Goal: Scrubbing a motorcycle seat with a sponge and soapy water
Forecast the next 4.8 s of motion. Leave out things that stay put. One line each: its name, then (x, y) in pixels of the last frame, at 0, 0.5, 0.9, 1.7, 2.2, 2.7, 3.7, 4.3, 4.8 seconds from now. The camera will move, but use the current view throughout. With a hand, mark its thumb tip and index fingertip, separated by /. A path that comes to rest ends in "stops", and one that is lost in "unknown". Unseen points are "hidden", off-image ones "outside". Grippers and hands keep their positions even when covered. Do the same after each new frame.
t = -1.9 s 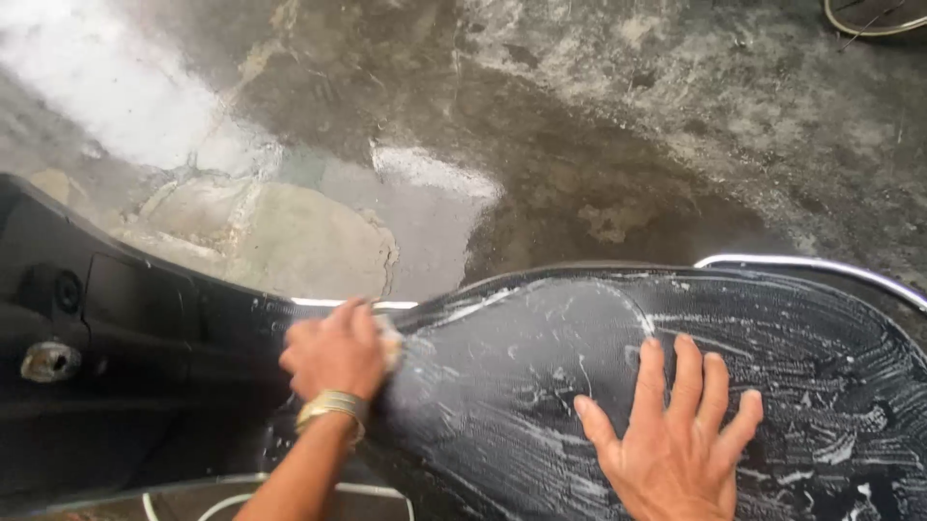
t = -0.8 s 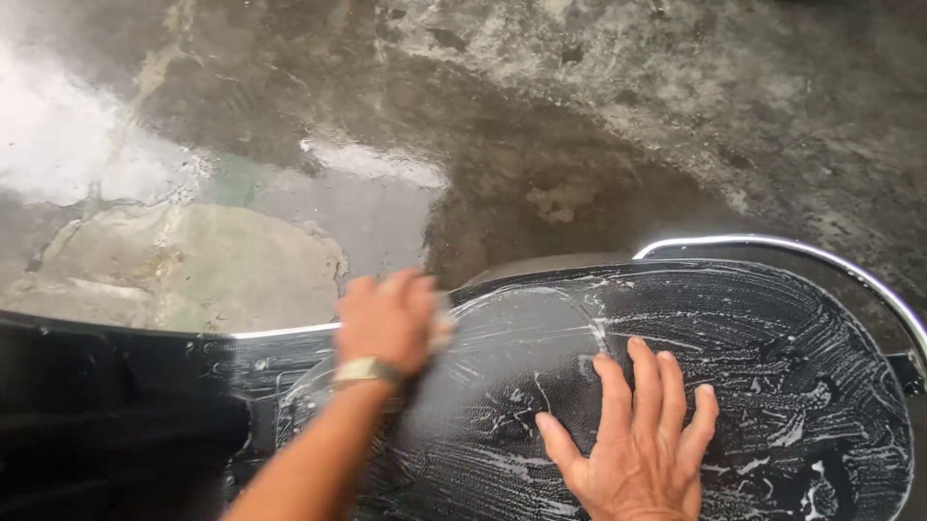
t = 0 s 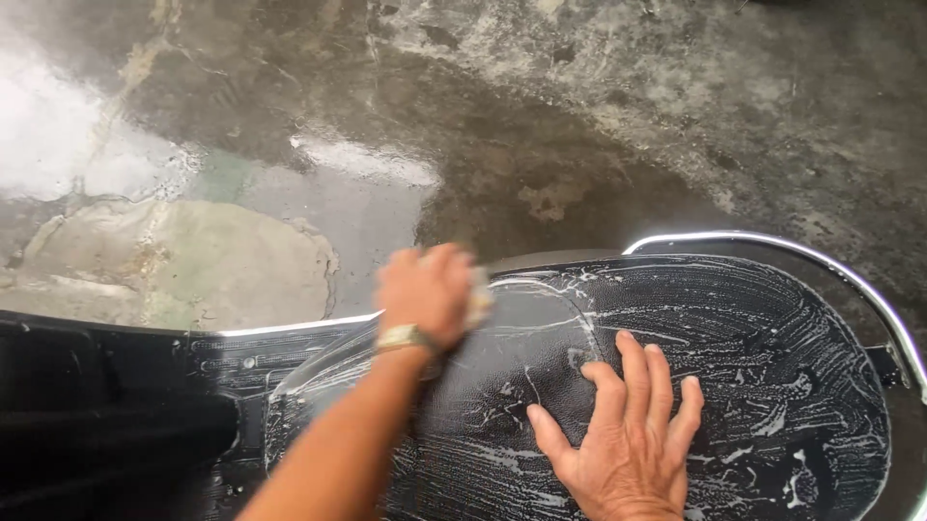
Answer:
beige cleaning sponge: (466, 298) (544, 281) (399, 317) (686, 302) (834, 290) (821, 293) (846, 355) (818, 317) (795, 314)
left hand: (469, 274)/(462, 264) (553, 246)/(548, 243) (395, 275)/(409, 283) (712, 217)/(665, 195) (648, 344)/(558, 289) unknown
right hand: (534, 413)/(596, 371) (535, 407)/(595, 380) (532, 400)/(592, 378) (638, 377)/(756, 334) (732, 268)/(764, 247) (781, 277)/(823, 254) (800, 329)/(861, 304) (776, 298)/(831, 268) (755, 299)/(804, 263)

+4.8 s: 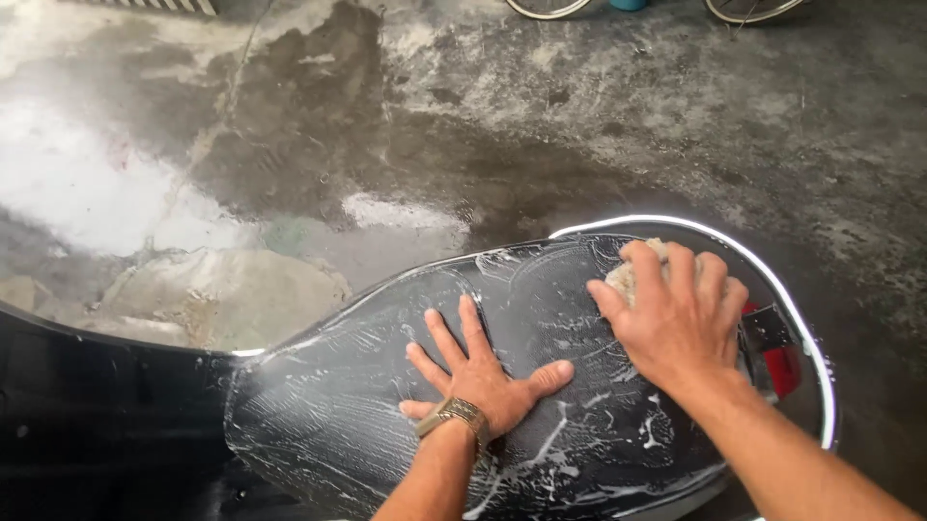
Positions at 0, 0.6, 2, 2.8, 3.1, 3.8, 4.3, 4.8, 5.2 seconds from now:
beige cleaning sponge: (639, 275) (619, 280) (611, 424) (696, 329) (663, 297) (577, 281) (510, 294) (467, 273) (451, 281)
right hand: (600, 264)/(643, 231) (575, 280)/(609, 247) (570, 413)/(619, 386) (657, 336)/(719, 303) (639, 305)/(689, 269) (570, 271)/(597, 240) (510, 281)/(532, 255) (446, 286)/(469, 262) (424, 291)/(447, 264)

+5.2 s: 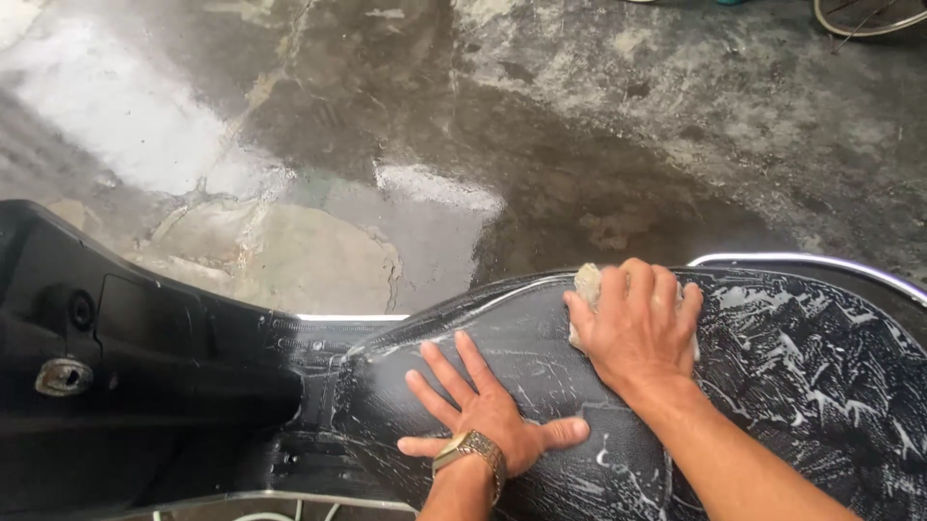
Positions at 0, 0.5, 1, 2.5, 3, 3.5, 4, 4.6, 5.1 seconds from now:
beige cleaning sponge: (601, 297) (572, 299) (539, 295) (502, 306) (490, 315) (408, 344) (387, 399) (472, 432) (392, 394)
left hand: (580, 397)/(493, 321) (574, 408)/(480, 317) (577, 433)/(472, 330) (517, 356)/(398, 281) (535, 428)/(444, 358) (340, 414)/(342, 390) (308, 416)/(317, 402) (429, 411)/(419, 376) (448, 382)/(400, 350)
right hand: (572, 305)/(592, 275) (533, 315)/(555, 285) (497, 308)/(518, 281) (493, 300)/(513, 274) (464, 326)/(480, 298) (358, 358)/(376, 339) (344, 432)/(331, 399) (431, 474)/(435, 406) (570, 500)/(600, 407)

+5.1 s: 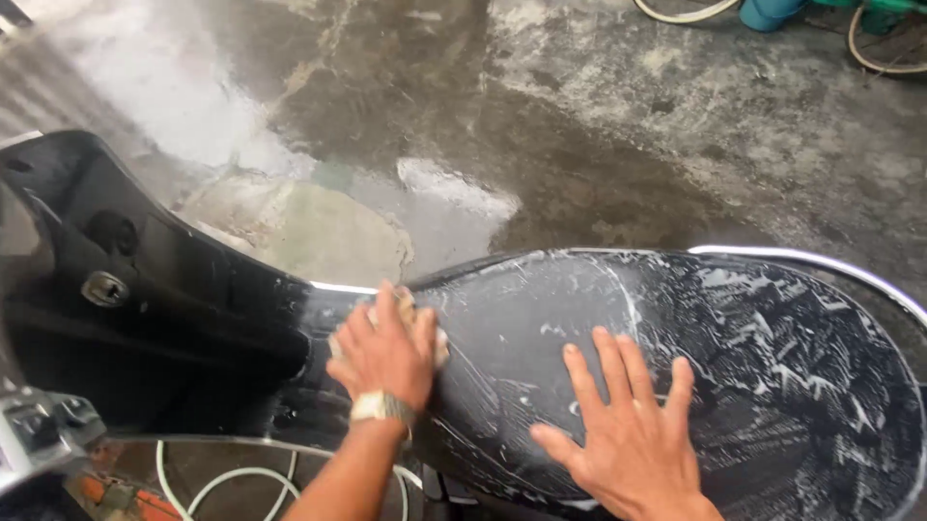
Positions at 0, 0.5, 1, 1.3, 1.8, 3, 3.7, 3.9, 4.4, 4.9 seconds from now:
beige cleaning sponge: (388, 327) (442, 340) (452, 331) (442, 325) (455, 287) (639, 240) (416, 279) (494, 258) (498, 305) (514, 272)
left hand: (440, 322)/(400, 291) (485, 330)/(469, 301) (475, 339)/(473, 312) (467, 319)/(462, 296) (509, 286)/(494, 272) (717, 231)/(685, 241) (466, 241)/(454, 255) (509, 260)/(498, 247) (517, 302)/(508, 275) (533, 277)/(524, 261)
right hand: (538, 431)/(573, 348) (539, 427)/(578, 345) (537, 425)/(585, 344) (537, 424)/(585, 344) (535, 425)/(595, 338) (621, 349)/(734, 283) (617, 347)/(721, 279) (624, 349)/(726, 280) (628, 354)/(729, 284) (618, 362)/(729, 283)

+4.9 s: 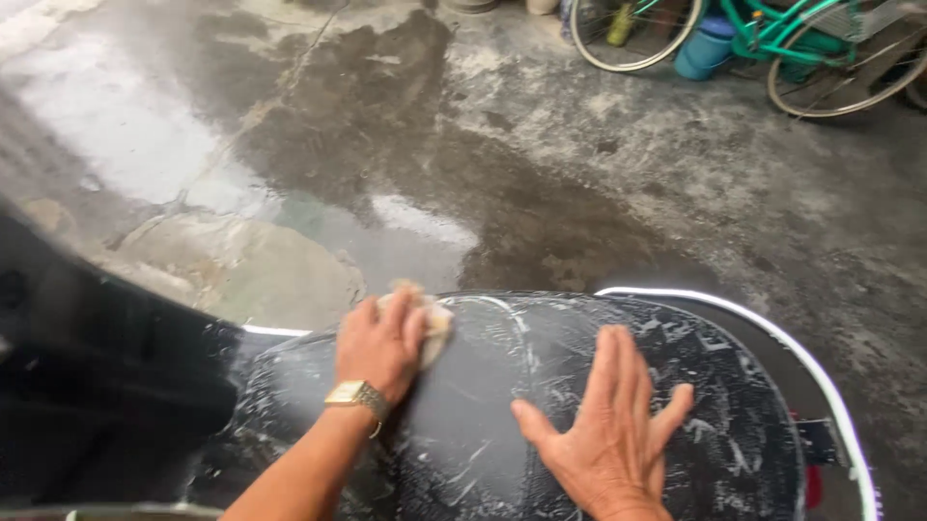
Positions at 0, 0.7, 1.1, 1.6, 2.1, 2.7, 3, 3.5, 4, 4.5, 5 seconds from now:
beige cleaning sponge: (420, 324) (704, 321) (669, 300) (733, 410) (653, 512) (476, 316) (675, 312) (678, 309) (790, 489) (495, 299) (407, 280)
left hand: (437, 329)/(431, 312) (485, 399)/(440, 346) (491, 417)/(441, 360) (478, 421)/(438, 359) (486, 458)/(430, 355) unknown
right hand: (516, 414)/(610, 334) (661, 316)/(698, 299) (626, 288)/(675, 248) (679, 403)/(707, 411) (634, 497)/(664, 495) (472, 315)/(525, 269) (577, 293)/(634, 252) (647, 270)/(715, 242) (724, 446)/(753, 480) (472, 325)/(485, 301) (376, 306)/(405, 306)

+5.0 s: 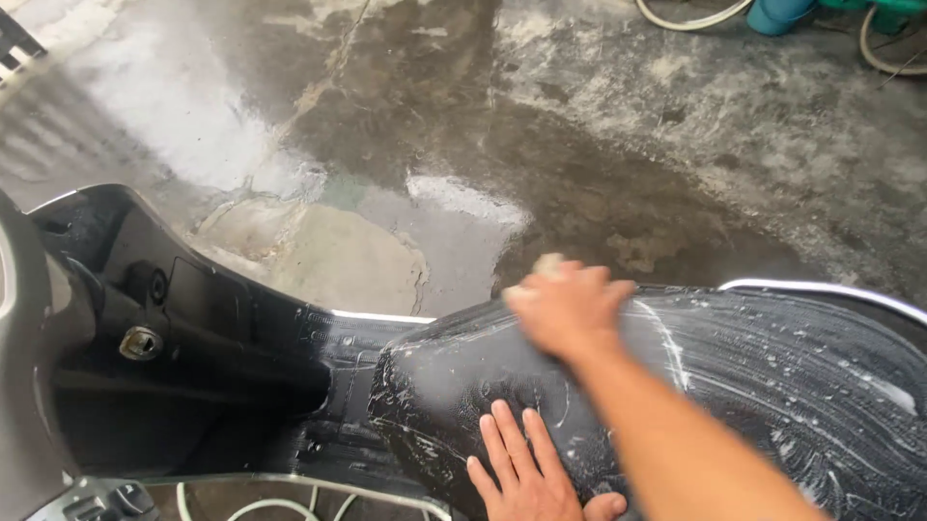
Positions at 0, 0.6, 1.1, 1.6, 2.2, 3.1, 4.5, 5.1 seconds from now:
beige cleaning sponge: (547, 275) (478, 368) (804, 506) (804, 348) (683, 329) outside (763, 459) (560, 501)
left hand: (600, 482)/(525, 417) (413, 420)/(417, 387) (600, 452)/(575, 383) (668, 501)/(616, 382) (671, 512)/(615, 377) (608, 466)/(603, 400) (584, 474)/(578, 413) (634, 509)/(628, 516)
right hand: (522, 302)/(541, 300) (453, 405)/(464, 368) (744, 484)/(773, 474) (781, 345)/(806, 356) (782, 311)/(816, 311) (790, 479)/(789, 426) (692, 517)/(721, 476) (699, 520)/(748, 453)

